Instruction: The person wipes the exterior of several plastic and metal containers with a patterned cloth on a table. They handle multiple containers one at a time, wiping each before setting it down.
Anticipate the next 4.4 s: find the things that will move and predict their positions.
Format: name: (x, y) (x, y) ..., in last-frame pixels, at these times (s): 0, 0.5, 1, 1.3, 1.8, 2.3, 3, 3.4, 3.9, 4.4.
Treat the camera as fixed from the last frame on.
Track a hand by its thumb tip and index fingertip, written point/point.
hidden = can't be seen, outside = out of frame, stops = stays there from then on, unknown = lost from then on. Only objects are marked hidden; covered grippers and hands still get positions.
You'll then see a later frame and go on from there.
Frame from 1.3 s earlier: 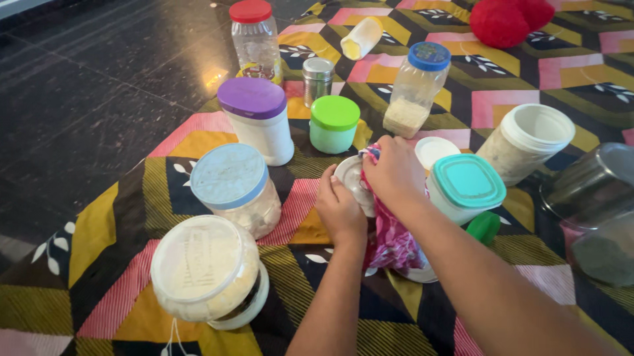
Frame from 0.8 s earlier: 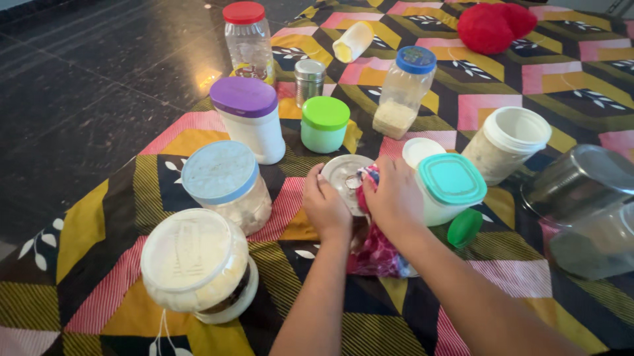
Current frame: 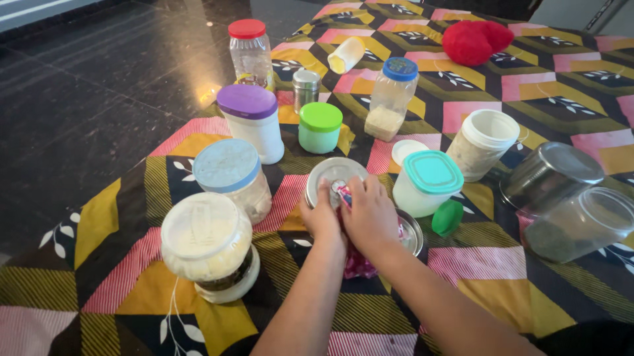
pink patterned cloth: (361, 252) (351, 242) (370, 201) (347, 152) (351, 162) (372, 216) (350, 229) (357, 235) (337, 243) (338, 241)
steel canister with lid: (336, 188) (318, 162) (320, 162) (321, 175) stops
round steel lid with blue sticker: (406, 233) (406, 233) (406, 233) (406, 233) (389, 212) (399, 228) (393, 222) (396, 221) (389, 224) (390, 228)
left hand: (322, 182)/(315, 181) (300, 168)/(286, 160) (316, 151)/(296, 135) (344, 159)/(325, 132) (351, 158)/(333, 146) (376, 214)/(370, 186) (372, 212)/(366, 199) (377, 213)/(369, 201) (375, 222)/(370, 221) (372, 220)/(373, 210)
right hand: (343, 203)/(352, 186) (318, 194)/(324, 181) (358, 151)/(366, 142) (404, 141)/(407, 117) (400, 220)/(398, 218) (417, 211)/(406, 212) (408, 210)/(391, 206) (411, 212)/(394, 208) (408, 216)/(395, 215) (399, 229)/(395, 225)

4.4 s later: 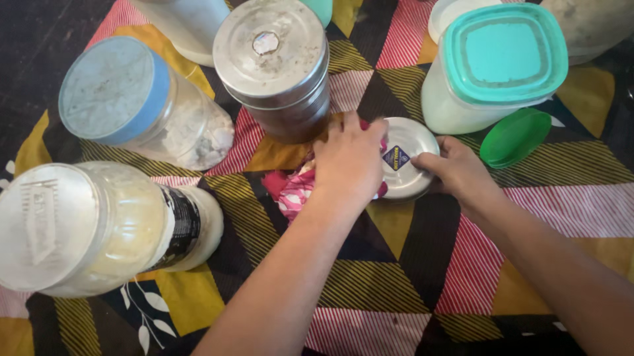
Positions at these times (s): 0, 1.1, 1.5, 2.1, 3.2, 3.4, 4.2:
pink patterned cloth: (315, 180) (304, 184) (302, 185) (304, 183) (320, 176) (351, 103) (312, 244)
round steel lid with blue sticker: (401, 158) (393, 159) (394, 160) (394, 158) (407, 123) (414, 116) (382, 192)
left hand: (370, 147)/(376, 130) (367, 154)/(375, 128) (365, 150)/(376, 128) (367, 152)/(376, 129) (379, 99)/(378, 81) (380, 53)/(380, 12) (276, 158)/(266, 127)
right hand: (417, 158)/(415, 148) (410, 157)/(412, 155) (412, 158)/(413, 153) (413, 157)/(412, 151) (417, 141)/(421, 109) (408, 162)/(419, 119) (450, 89)/outside

